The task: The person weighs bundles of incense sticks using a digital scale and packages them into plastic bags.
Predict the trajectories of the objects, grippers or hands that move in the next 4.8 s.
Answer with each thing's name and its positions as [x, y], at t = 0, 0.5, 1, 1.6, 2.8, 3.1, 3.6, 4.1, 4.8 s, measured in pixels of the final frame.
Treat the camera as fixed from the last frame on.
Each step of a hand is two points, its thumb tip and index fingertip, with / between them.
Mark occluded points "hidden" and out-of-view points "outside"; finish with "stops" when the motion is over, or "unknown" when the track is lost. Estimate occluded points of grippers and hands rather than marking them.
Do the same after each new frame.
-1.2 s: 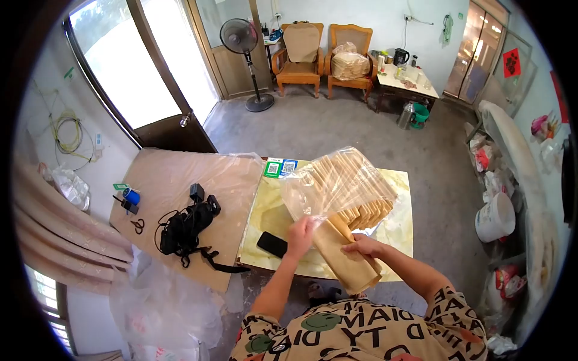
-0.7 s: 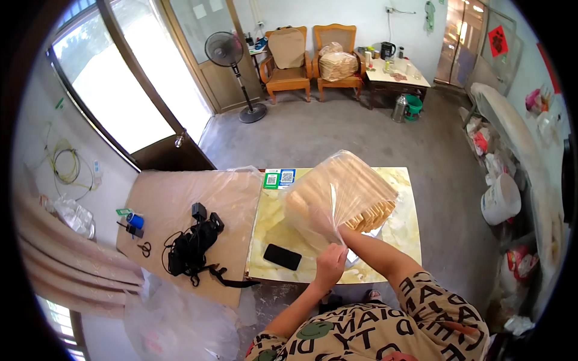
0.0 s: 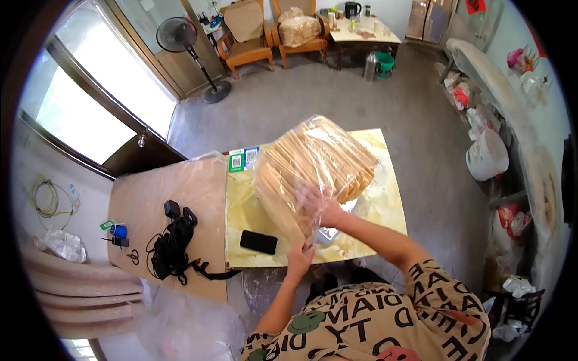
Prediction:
clear plastic bag of tan sticks: [314, 171] [317, 174] [323, 173] [323, 173] [331, 187] [409, 204] [461, 225] [443, 214] [411, 240]
left hand: [313, 245]/[307, 245] [313, 254]/[305, 250] [314, 253]/[294, 251] [316, 250]/[295, 248] [357, 243]/[359, 242] [400, 270]/[407, 267] [416, 292]/[422, 287] [435, 245]/[434, 230] [423, 210]/[418, 208]
right hand: [303, 214]/[299, 190] [382, 201]/[382, 195] [398, 193]/[398, 191] [385, 182]/[392, 173] [385, 181]/[384, 191] [439, 142]/[440, 155] [464, 188]/[455, 197] [456, 196]/[443, 201] [431, 212]/[431, 216]

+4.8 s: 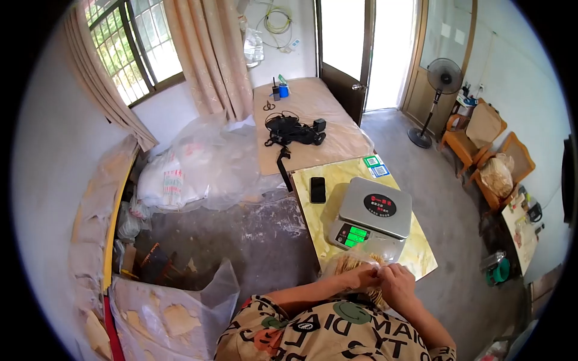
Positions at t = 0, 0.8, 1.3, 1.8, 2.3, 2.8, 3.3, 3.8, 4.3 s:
clear plastic bag of tan sticks: [357, 273] [369, 269] [372, 263] [375, 261] [372, 263] [374, 263] [372, 265] [379, 262] [380, 263]
left hand: [384, 279]/[385, 275] [369, 286]/[368, 285] [367, 280]/[378, 275] [371, 282]/[376, 279] [371, 279]/[376, 272] [369, 270]/[374, 270] [351, 286]/[350, 283] [381, 268]/[386, 259] [378, 274]/[382, 269]
right hand: [386, 275]/[383, 273] [387, 267]/[386, 260] [393, 278]/[383, 282] [378, 283]/[380, 284] [375, 282]/[376, 275] [388, 274]/[382, 271] [382, 267]/[385, 277] [380, 271]/[379, 276] [387, 267]/[383, 276]

